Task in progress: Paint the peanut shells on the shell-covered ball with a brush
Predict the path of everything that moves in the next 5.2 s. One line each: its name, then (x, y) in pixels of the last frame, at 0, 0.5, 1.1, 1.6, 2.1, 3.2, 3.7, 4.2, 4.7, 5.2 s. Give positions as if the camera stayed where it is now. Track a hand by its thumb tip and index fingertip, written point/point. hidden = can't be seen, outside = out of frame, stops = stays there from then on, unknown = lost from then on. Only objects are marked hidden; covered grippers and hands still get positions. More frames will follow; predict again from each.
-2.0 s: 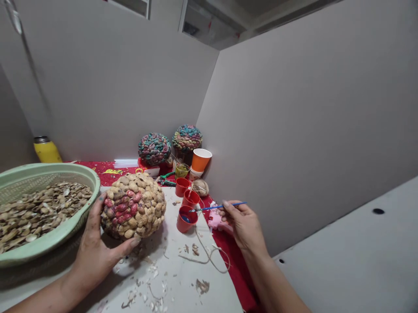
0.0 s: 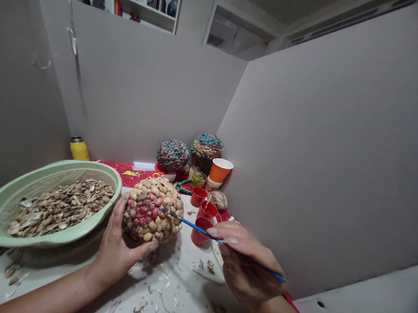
blue paintbrush: (219, 241) (218, 242) (215, 244) (220, 236) (222, 236) (201, 266) (203, 265) (202, 261) (213, 241) (221, 227)
right hand: (217, 243)/(226, 242) (219, 246)/(224, 245) (217, 249)/(217, 246) (226, 241)/(233, 239) (224, 238)/(225, 240) (212, 281)/(206, 280) (213, 283)/(206, 281) (212, 279)/(204, 277) unknown

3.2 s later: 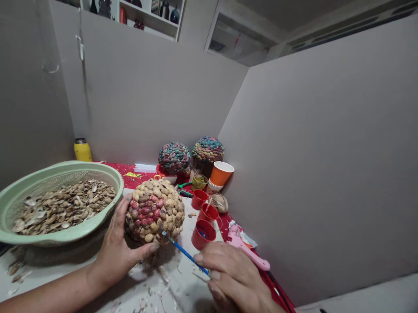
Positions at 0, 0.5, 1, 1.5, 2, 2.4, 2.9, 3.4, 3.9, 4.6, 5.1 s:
blue paintbrush: (201, 267) (203, 265) (202, 262) (214, 243) (221, 230) (214, 228) (233, 226) (226, 237) (209, 259) (204, 271) (224, 244)

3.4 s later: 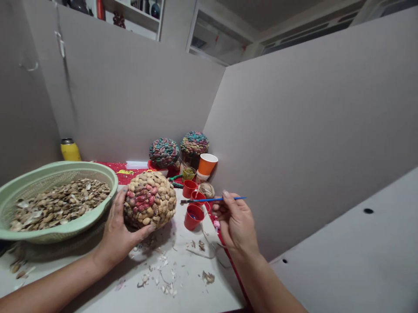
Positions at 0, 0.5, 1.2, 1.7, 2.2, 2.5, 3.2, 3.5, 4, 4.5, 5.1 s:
peanut-shell ball with red patch: (150, 201) (149, 201) (150, 201) (149, 203) (148, 204) (147, 203) (149, 202) (156, 200) (159, 199) (159, 200) (155, 204)
blue paintbrush: (211, 214) (197, 227) (194, 237) (209, 217) (212, 208) (208, 205) (192, 205) (198, 199) (198, 195) (196, 195) (194, 200)
left hand: (149, 220)/(126, 188) (149, 221)/(126, 188) (149, 221)/(126, 188) (146, 223)/(123, 190) (146, 229)/(115, 190) (144, 228)/(110, 191) (147, 225)/(112, 188) (146, 239)/(116, 190) (149, 241)/(115, 194) (150, 236)/(116, 196) (148, 237)/(113, 195)

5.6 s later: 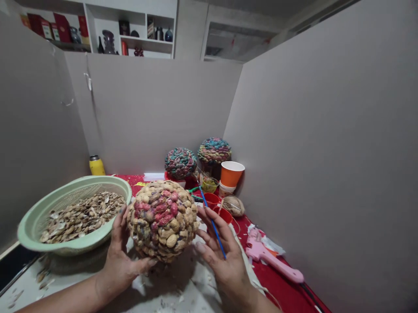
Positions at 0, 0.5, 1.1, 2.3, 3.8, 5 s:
peanut-shell ball with red patch: (163, 222) (161, 220) (149, 205) (148, 206) (162, 217) (151, 197)
blue paintbrush: (212, 220) (212, 218) (222, 218) (255, 228) (236, 242) (241, 241)
left hand: (154, 255)/(121, 207) (152, 250)/(119, 205) (141, 232)/(112, 196) (147, 239)/(110, 197) (155, 242)/(135, 210) (145, 228)/(118, 190)
right hand: (198, 243)/(207, 212) (201, 241)/(207, 211) (207, 237)/(216, 210) (251, 236)/(248, 219) (230, 247)/(226, 228) (235, 246)/(232, 229)

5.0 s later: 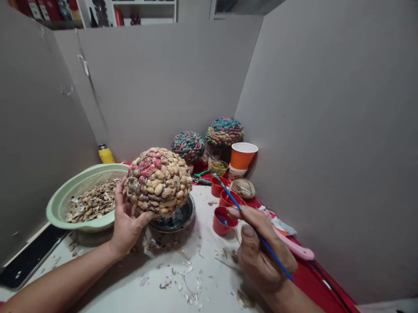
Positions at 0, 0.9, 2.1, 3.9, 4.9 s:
peanut-shell ball with red patch: (158, 183) (155, 181) (167, 196) stops
blue paintbrush: (248, 222) (241, 220) (245, 207) hidden (243, 214)
left hand: (153, 211)/(126, 177) (146, 204)/(121, 177) (163, 222)/(135, 188) (163, 224)/(141, 191) (166, 229)/(144, 191)
right hand: (242, 226)/(239, 211) (235, 226)/(230, 215) (237, 212)/(233, 198) unknown

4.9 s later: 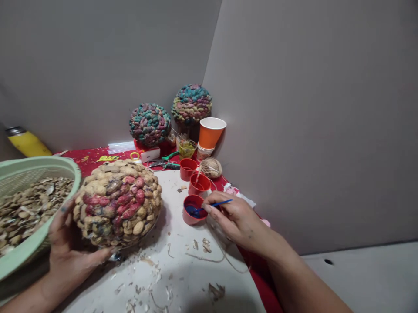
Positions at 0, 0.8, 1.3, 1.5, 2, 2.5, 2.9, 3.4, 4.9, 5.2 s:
blue paintbrush: (212, 206) (213, 203) (219, 195) (216, 196) (212, 199) (210, 201) (205, 200) stops
left hand: (123, 243)/(68, 210) (121, 241)/(71, 208) (118, 236)/(67, 212) (120, 236)/(68, 211) (121, 236)/(70, 209) (119, 236)/(71, 208) (118, 231)/(78, 204) (119, 229)/(78, 203) (119, 229)/(81, 203) (119, 228)/(82, 203)
right hand: (207, 205)/(205, 213) (207, 199)/(205, 206) (215, 189)/(214, 197) (211, 190)/(212, 199) (205, 197)/(204, 205) (204, 198)/(204, 208) (201, 194)/(204, 205) stops

